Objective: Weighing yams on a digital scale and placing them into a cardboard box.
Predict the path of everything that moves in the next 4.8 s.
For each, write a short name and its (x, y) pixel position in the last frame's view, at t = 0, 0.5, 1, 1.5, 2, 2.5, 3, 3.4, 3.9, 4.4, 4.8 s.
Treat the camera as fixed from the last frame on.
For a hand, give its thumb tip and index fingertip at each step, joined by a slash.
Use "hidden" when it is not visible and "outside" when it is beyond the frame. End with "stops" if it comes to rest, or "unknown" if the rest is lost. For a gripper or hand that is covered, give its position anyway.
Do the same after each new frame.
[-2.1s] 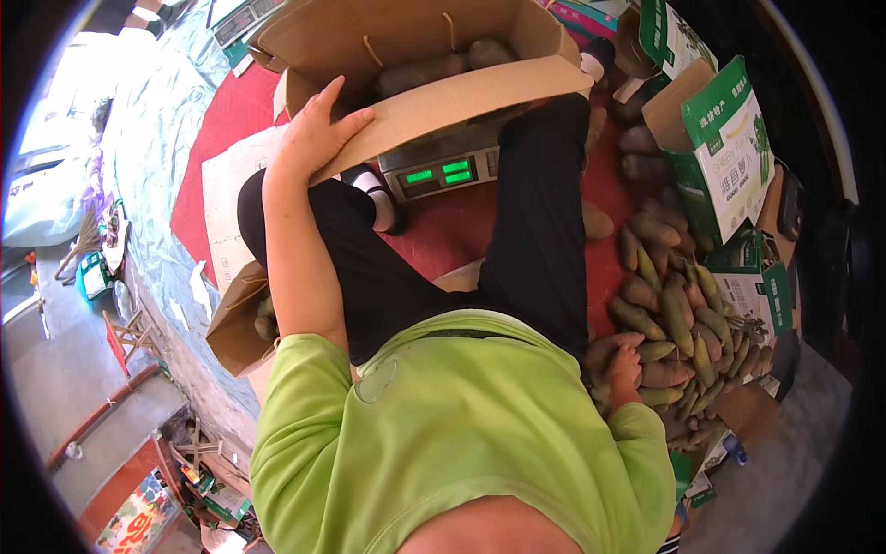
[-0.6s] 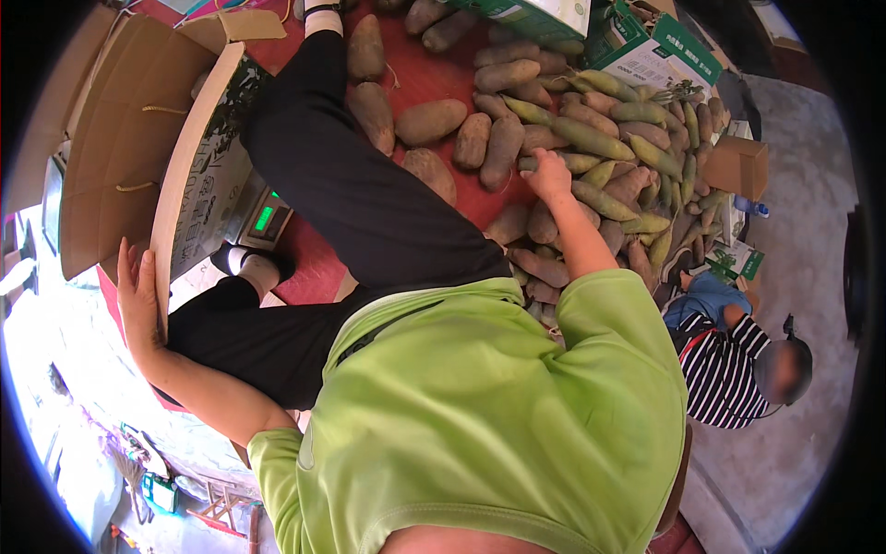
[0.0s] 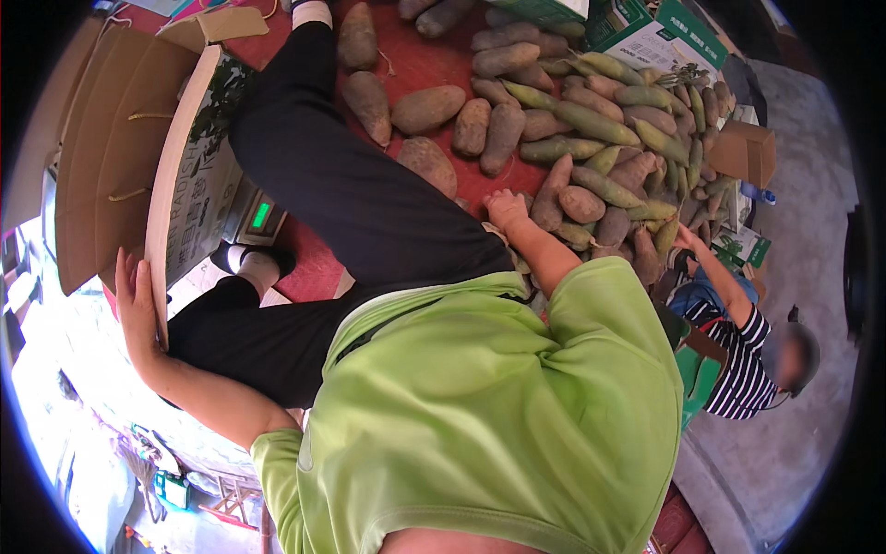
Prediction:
short stubby brown yam: (471, 127) (471, 127) (471, 127) (465, 125) (477, 117) (470, 99) (469, 102) (468, 100) hidden hidden hidden
right hand: (493, 212)/(489, 202) (567, 167)/(567, 158) (503, 147)/(501, 133) (478, 138)/(467, 120) (469, 141)/(458, 130) (482, 107)/(464, 93) (480, 113)/(465, 91) (480, 105)/(465, 87) (408, 53)/(409, 39) (204, 21)/(229, 0) (212, 25)/(230, 11)

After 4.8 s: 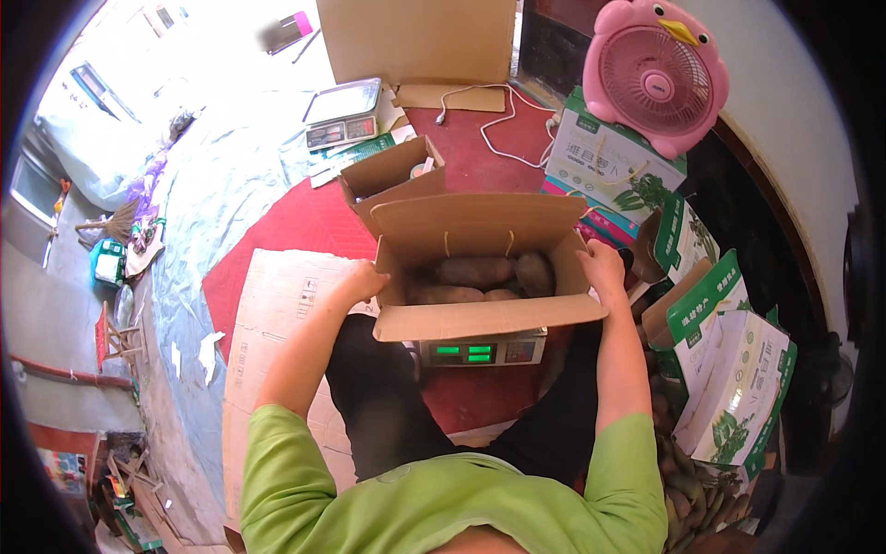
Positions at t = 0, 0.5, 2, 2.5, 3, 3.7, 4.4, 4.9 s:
open cardboard box with yellow handles: (478, 274) (444, 261) (298, 435) (325, 453) stops
green and white cardboard box: (737, 391) (737, 391) (737, 391) (737, 391) (737, 391) (737, 391) (733, 368) (732, 363)
left hand: (391, 275)/(377, 289) (347, 272)/(339, 276) (223, 429)/(220, 431) (383, 331)/(388, 325) (518, 372)/(524, 366) (513, 364)/(517, 358) stops
right hand: (580, 254)/(590, 258) (552, 246)/(565, 252) (434, 279)/(436, 273) (629, 322)/(627, 322) (664, 436)/(663, 435) (680, 398)/(682, 390) (707, 441)/(703, 442) (720, 413)/(714, 411)

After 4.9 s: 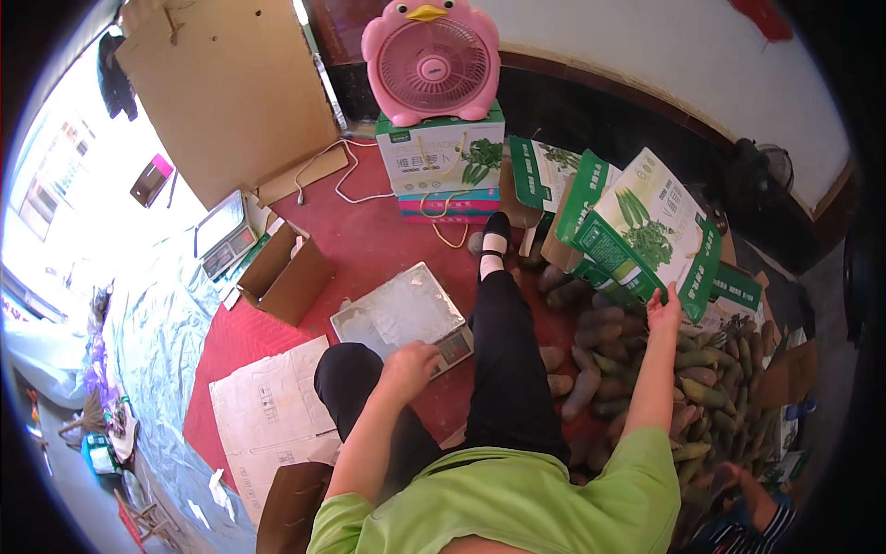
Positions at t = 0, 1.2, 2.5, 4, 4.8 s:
green and white cardboard box: (651, 235) (360, 284) (381, 283) stops
green and white cardboard box: (723, 542) (723, 542) (642, 213) (613, 206) (613, 206)
left hand: (436, 360)/(436, 354) (418, 350)/(419, 339) (367, 315)/(356, 282) (349, 312)/(346, 289) (372, 324)/(379, 310)
right hand: (671, 281)/(666, 284) (432, 287)/(427, 274) (658, 260)/(677, 276) (578, 389)/(597, 369) (572, 393)/(594, 370)

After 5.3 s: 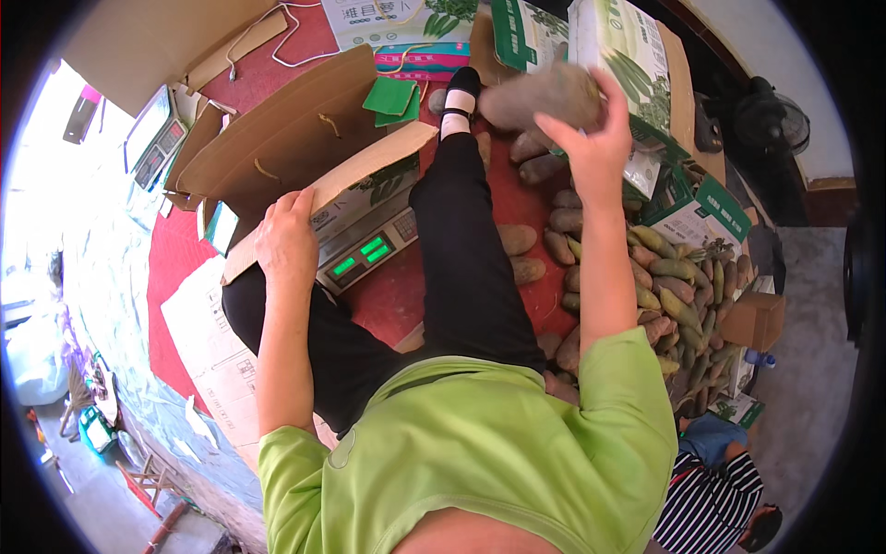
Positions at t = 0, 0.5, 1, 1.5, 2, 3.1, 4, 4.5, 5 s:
long brown yam: (540, 100) (340, 133) hidden hidden hidden hidden hidden hidden hidden
short stubby brown yam: (526, 270) (526, 270) (526, 270) (513, 267) hidden (533, 208) (333, 165) stops
left hand: (299, 217)/(308, 190) (304, 215)/(312, 194) (295, 217)/(306, 197) (296, 220)/(306, 193) (299, 216)/(295, 204) (248, 244)/(211, 235) (254, 237)/(218, 230) (247, 246)/(216, 237) (226, 247)/(204, 239)
right hand: (543, 118)/(587, 72) (361, 136)/(338, 110) (503, 134)/(503, 120) (520, 266)/(522, 252) (524, 281)/(519, 262) (529, 218)/(543, 189) (401, 81)/(406, 61) (411, 108)/(411, 86) (410, 112)/(409, 91)

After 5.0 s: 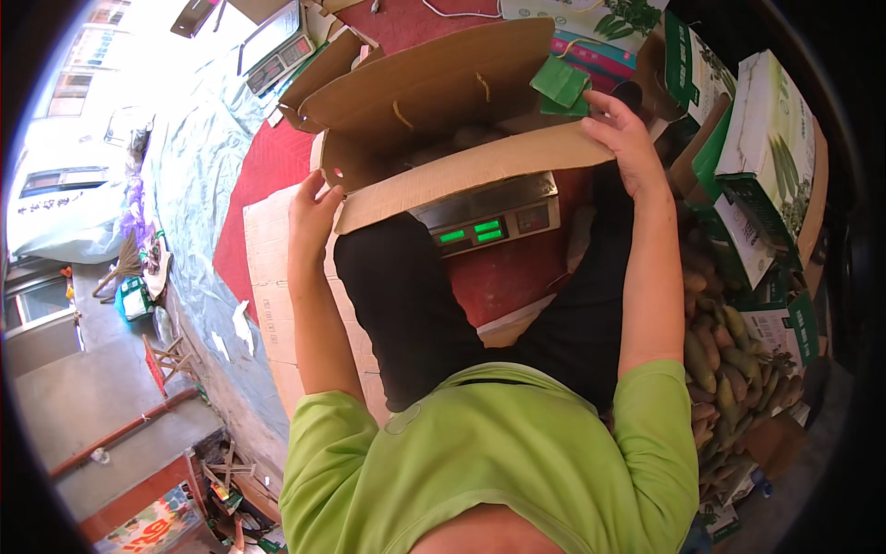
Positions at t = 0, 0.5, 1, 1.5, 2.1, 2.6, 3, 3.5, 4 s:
left hand: (340, 185)/(316, 168) (335, 175)/(340, 165) (333, 181)/(342, 167) (336, 178)/(345, 169) (335, 174)/(338, 174) stops
right hand: (585, 119)/(586, 94) (584, 120)/(585, 99) (582, 117)/(580, 94) (579, 116)/(578, 96) (569, 91)/(568, 46) (572, 122)/(559, 58) (593, 100)/(603, 39) (605, 101)/(596, 89) (591, 101)/(591, 62)

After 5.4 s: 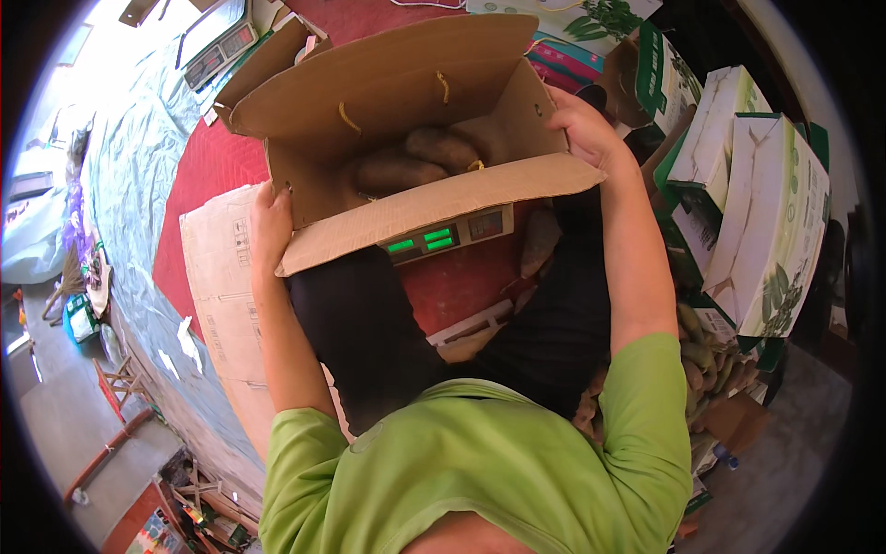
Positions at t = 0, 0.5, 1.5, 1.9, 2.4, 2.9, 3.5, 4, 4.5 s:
tapered brown yam: hidden hidden hidden hidden hidden hidden hidden (571, 316) (636, 228)
left hand: (286, 187)/(291, 178) (286, 185)/(293, 175) (278, 187)/(279, 184) (259, 174)/(242, 157) (278, 176)/(266, 158) (260, 172)/(252, 157) (260, 167)/(254, 157) (311, 209)/(286, 161) (329, 222)/(302, 167)
right hand: (549, 125)/(520, 87) (551, 128)/(521, 88) (543, 115)/(535, 88) (574, 94)/(577, 86) (606, 102)/(601, 93) (621, 207)/(621, 199) (561, 304)/(580, 288) (547, 327)/(567, 330) (610, 261)/(639, 232)

